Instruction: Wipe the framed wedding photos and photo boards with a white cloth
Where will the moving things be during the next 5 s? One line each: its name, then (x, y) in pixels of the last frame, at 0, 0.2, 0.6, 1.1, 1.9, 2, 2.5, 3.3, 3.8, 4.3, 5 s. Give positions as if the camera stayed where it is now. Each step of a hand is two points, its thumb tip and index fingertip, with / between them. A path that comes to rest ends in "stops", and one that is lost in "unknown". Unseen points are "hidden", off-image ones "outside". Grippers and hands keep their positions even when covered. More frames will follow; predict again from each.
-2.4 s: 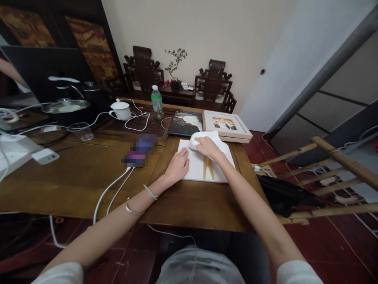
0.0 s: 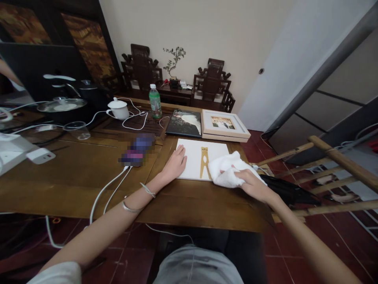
white cloth: (228, 170) (223, 151) (221, 144) (229, 172) (212, 159) (211, 171) (206, 147) (207, 166) (200, 148) (207, 156) (192, 138)
white wedding photo board: (204, 161) (204, 161) (205, 161) (204, 161) (196, 158) (197, 159) (202, 163) (201, 154) (206, 161) stops
right hand: (241, 186)/(234, 189) (231, 162)/(228, 163) (226, 151)/(224, 152) (244, 186)/(239, 189) (212, 175)/(201, 176) (216, 189)/(204, 193) (207, 157)/(202, 159) (216, 182)/(207, 186) (195, 164)/(187, 165) (210, 166)/(205, 170) (190, 141)/(185, 143)

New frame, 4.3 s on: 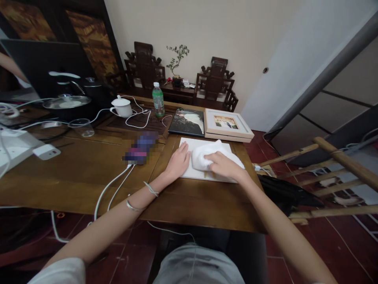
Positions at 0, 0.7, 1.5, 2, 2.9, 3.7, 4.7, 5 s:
white cloth: (210, 155) (195, 137) (232, 164) (228, 156) (232, 170) (229, 163) (215, 160) (215, 174)
right hand: (213, 166)/(208, 169) (193, 140)/(188, 142) (244, 176)/(241, 179) (239, 164)/(237, 164) (245, 184)/(242, 187) (238, 180)/(237, 180) (217, 175)/(210, 177) (223, 194)/(214, 198)

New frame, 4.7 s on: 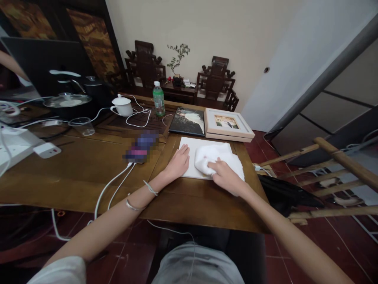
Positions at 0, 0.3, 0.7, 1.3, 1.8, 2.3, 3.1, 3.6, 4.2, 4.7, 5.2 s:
white cloth: (216, 159) (215, 174) (211, 145) (203, 165) (202, 141) (213, 142) (229, 158) (230, 156) (240, 165) (222, 164) (274, 169)
white wedding photo board: (199, 157) (206, 155) (206, 161) (209, 153) (207, 161) (208, 160) (208, 160) (207, 159) (209, 157) (206, 159) (238, 148)
left hand: (188, 156)/(191, 149) (188, 156)/(191, 149) (189, 156)/(191, 149) (191, 151)/(192, 145) (190, 158)/(191, 149) (190, 158)/(191, 151) (190, 159)/(191, 151) (189, 158)/(187, 148) (180, 141)/(179, 137) (174, 139)/(185, 139) (201, 159)/(203, 158)
right hand: (217, 175)/(210, 176) (223, 193)/(214, 197) (209, 154)/(204, 155) (215, 175)/(213, 176) (200, 143)/(195, 144) (216, 142)/(214, 141) (239, 166)/(237, 167) (234, 172)/(232, 172) (239, 177)/(233, 173) (205, 176)/(199, 174) (247, 160)/(256, 154)

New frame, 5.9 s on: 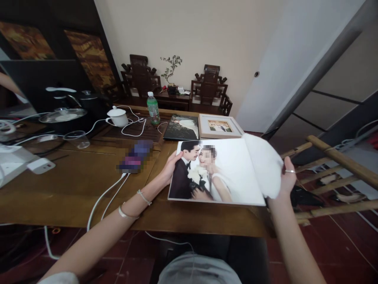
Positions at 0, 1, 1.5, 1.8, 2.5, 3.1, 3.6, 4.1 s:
white cloth: (265, 164) (233, 172) stops
white wedding photo board: (215, 171) (173, 126) (181, 121) (187, 117) (195, 116) (178, 121) (179, 127) (181, 129)
dark bridal photo board: (181, 129) (181, 129) (181, 129) (176, 134) (176, 134) (163, 163) (171, 169) hidden
left hand: (185, 152)/(186, 151) (170, 137)/(162, 132) (179, 145)/(177, 141) (179, 138)/(177, 135) (177, 138)/(177, 134) (163, 188)/(161, 177) (165, 206)/(157, 197) unknown
right hand: (287, 156)/(268, 154) (187, 150)/(178, 138) (202, 135)/(190, 124) (209, 134)/(197, 121) (221, 135)/(206, 121) (198, 134)/(188, 123) (190, 136)/(182, 130) (188, 140)/(186, 133)

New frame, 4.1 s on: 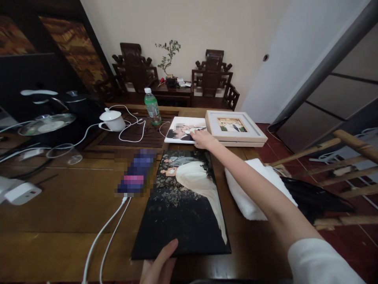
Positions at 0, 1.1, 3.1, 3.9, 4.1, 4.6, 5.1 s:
white cloth: (255, 188) (255, 188) (258, 181) (257, 185) (259, 189) (240, 155) (256, 203)
dark bridal photo board: hidden (182, 197) (212, 174) (212, 174) (214, 176) (215, 175) (212, 173)
right hand: (196, 144)/(192, 135) (229, 163)/(222, 160) (259, 201)/(238, 196) (268, 209)/(245, 204) (268, 212)/(247, 207) (243, 164)/(227, 157) (273, 232)/(249, 229)

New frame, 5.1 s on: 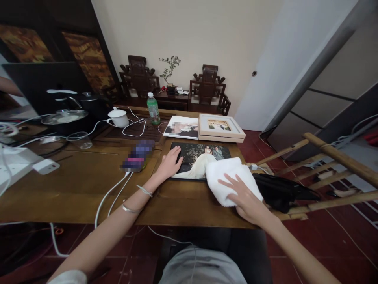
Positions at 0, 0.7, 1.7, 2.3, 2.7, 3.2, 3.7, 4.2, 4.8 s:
white cloth: (230, 179) (221, 148) (212, 144) (213, 174) (207, 145) (211, 169) (206, 152) (205, 163) (208, 150)
right hand: (243, 202)/(225, 201) (226, 159)/(214, 154) (215, 153)/(203, 149) (222, 195)/(203, 191) (209, 155)/(197, 151) (216, 189)/(198, 184) (209, 165)/(195, 159) (210, 180)/(194, 176) (208, 163)/(195, 156)

